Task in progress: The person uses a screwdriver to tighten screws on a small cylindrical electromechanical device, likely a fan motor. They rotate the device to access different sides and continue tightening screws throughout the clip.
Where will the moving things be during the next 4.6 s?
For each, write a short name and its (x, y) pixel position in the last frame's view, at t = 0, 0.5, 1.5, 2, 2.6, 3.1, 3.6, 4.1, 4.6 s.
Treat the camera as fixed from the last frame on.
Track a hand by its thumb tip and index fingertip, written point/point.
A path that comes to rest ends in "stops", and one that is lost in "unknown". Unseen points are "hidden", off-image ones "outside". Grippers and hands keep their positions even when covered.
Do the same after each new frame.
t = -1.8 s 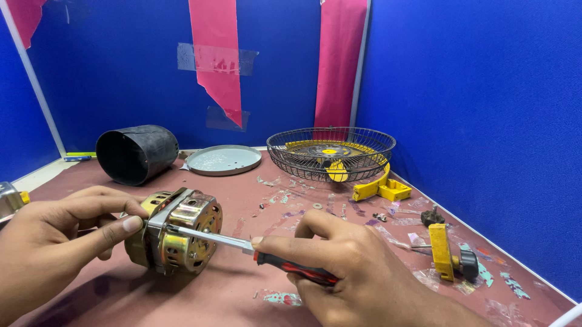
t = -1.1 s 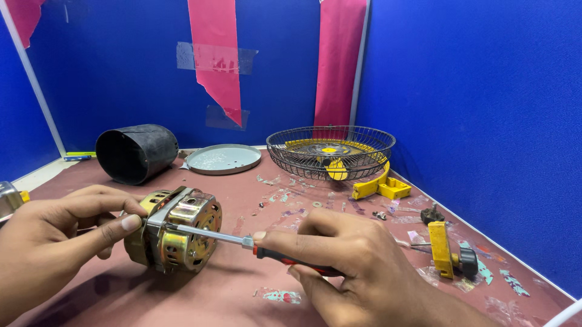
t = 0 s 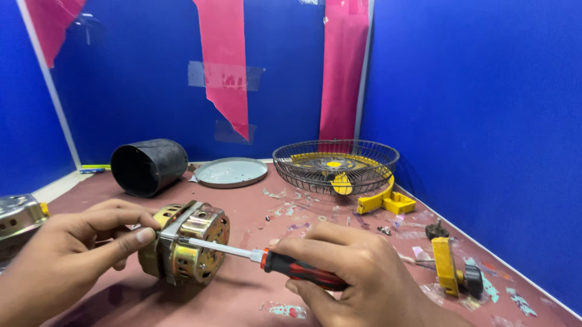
right hand: (296, 285)/(276, 248) (303, 281)/(279, 242) (304, 277)/(279, 245) (303, 290)/(281, 244) (308, 285)/(280, 259) (303, 289)/(282, 258) (308, 275)/(283, 244) (314, 289)/(287, 260) (299, 292)/(279, 260)

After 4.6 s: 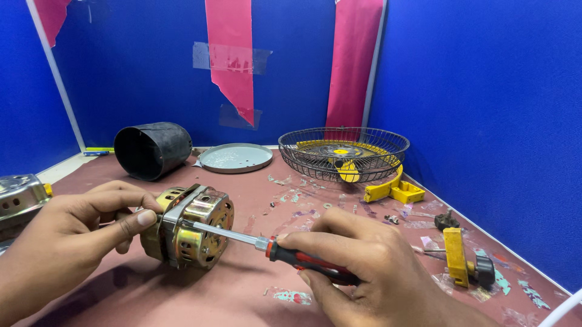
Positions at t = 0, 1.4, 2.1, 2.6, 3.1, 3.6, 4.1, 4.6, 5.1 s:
right hand: (307, 277)/(287, 244) (316, 273)/(290, 222) (315, 271)/(292, 233) (315, 271)/(289, 246) (305, 280)/(288, 219) (307, 287)/(281, 241) (286, 291)/(279, 236) (299, 280)/(278, 238) (310, 276)/(285, 246)

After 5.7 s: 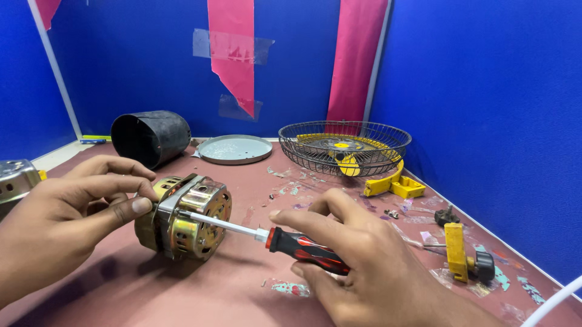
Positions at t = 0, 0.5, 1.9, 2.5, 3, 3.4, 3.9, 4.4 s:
left hand: (142, 203)/(158, 192) (142, 203)/(155, 198) (134, 192)/(141, 190) (126, 221)/(128, 211) (94, 224)/(122, 204) (96, 223)/(122, 195) (91, 218)/(120, 181) (100, 228)/(129, 193)
right hand: (304, 272)/(282, 222) (317, 267)/(286, 228) (297, 274)/(274, 230) (296, 272)/(272, 233) stops

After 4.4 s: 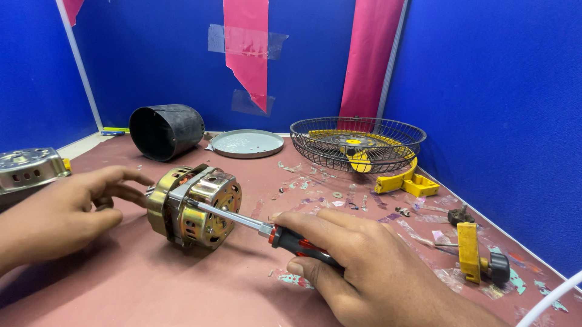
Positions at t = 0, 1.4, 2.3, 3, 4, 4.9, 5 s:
brass and silver fan motor: (194, 207) (205, 203) (204, 203) (203, 203) (209, 211) (194, 206) (194, 206)
red and black handled screwdriver: (280, 236) (301, 228) (300, 216) (285, 220) (318, 208) (289, 225) (281, 231)
small metal screw: (191, 203) (205, 205) hidden hidden (191, 211) (119, 155) hidden
left hand: (117, 214)/(145, 182) (183, 200)/(168, 146) (189, 210)/(198, 188) (194, 215)/(192, 194) (201, 223)/(207, 202) (114, 142)/(115, 166) (115, 155)/(114, 170)
right hand: (305, 269)/(282, 226) (320, 252)/(308, 217) (312, 240)/(307, 212) (299, 246)/(299, 213) (327, 232)/(331, 206) (304, 251)/(304, 217) (300, 259)/(297, 225)

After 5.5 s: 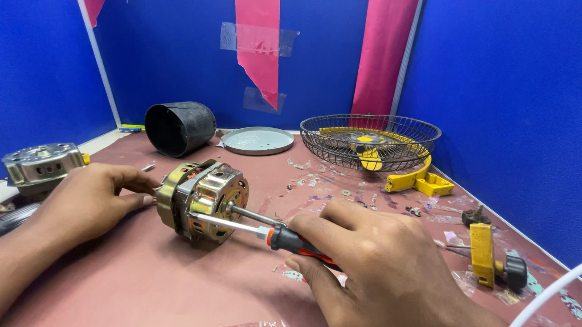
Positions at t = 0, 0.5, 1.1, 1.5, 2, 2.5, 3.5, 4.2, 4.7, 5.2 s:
brass and silver fan motor: (202, 201) (202, 201) (215, 201) (205, 204) (205, 204) (204, 206) (229, 199) (230, 195) (223, 198) (225, 197)
red and black handled screwdriver: (278, 238) (294, 234) (315, 217) (332, 167) (314, 174) (292, 201) (314, 176) (306, 182) (308, 182) (311, 178)
left hand: (151, 198)/(154, 183) (161, 167)/(175, 160) (238, 228)/(206, 159) (179, 146)/(183, 140) (191, 129)/(224, 146) (181, 191)/(207, 175) (215, 231)/(224, 167) (229, 221)/(238, 152) (226, 230)/(234, 162) (228, 228)/(235, 162)
right hand: (295, 266)/(294, 235) (312, 261)/(307, 232) (327, 239)/(322, 218) (336, 181)/(329, 174) (306, 204)/(299, 193) (283, 220)/(284, 222) (297, 208)/(302, 196) (296, 215)/(296, 197) (302, 215)/(301, 200) (302, 209)/(307, 202)

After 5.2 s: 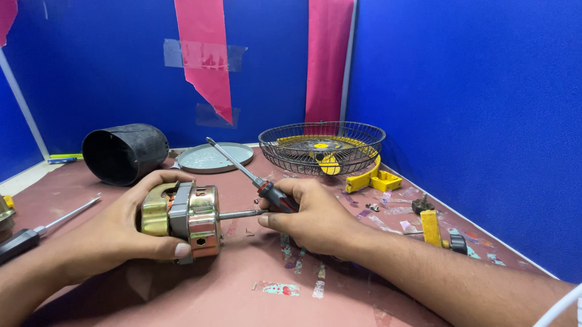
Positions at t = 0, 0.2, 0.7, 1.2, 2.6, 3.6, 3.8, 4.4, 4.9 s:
red and black handled screwdriver: (269, 191) (267, 192) (268, 196) (266, 196) (266, 199) (263, 201) stops
left hand: (188, 253)/(190, 184) (184, 255)/(190, 186) (181, 253)/(193, 186) (182, 255)/(190, 189) (179, 255)/(190, 190) (176, 258)/(188, 189) (176, 259)/(188, 188) stops
right hand: (263, 222)/(268, 215) (262, 223)/(266, 218) (260, 226)/(265, 220) (262, 227)/(265, 220) (262, 229)/(263, 223) stops

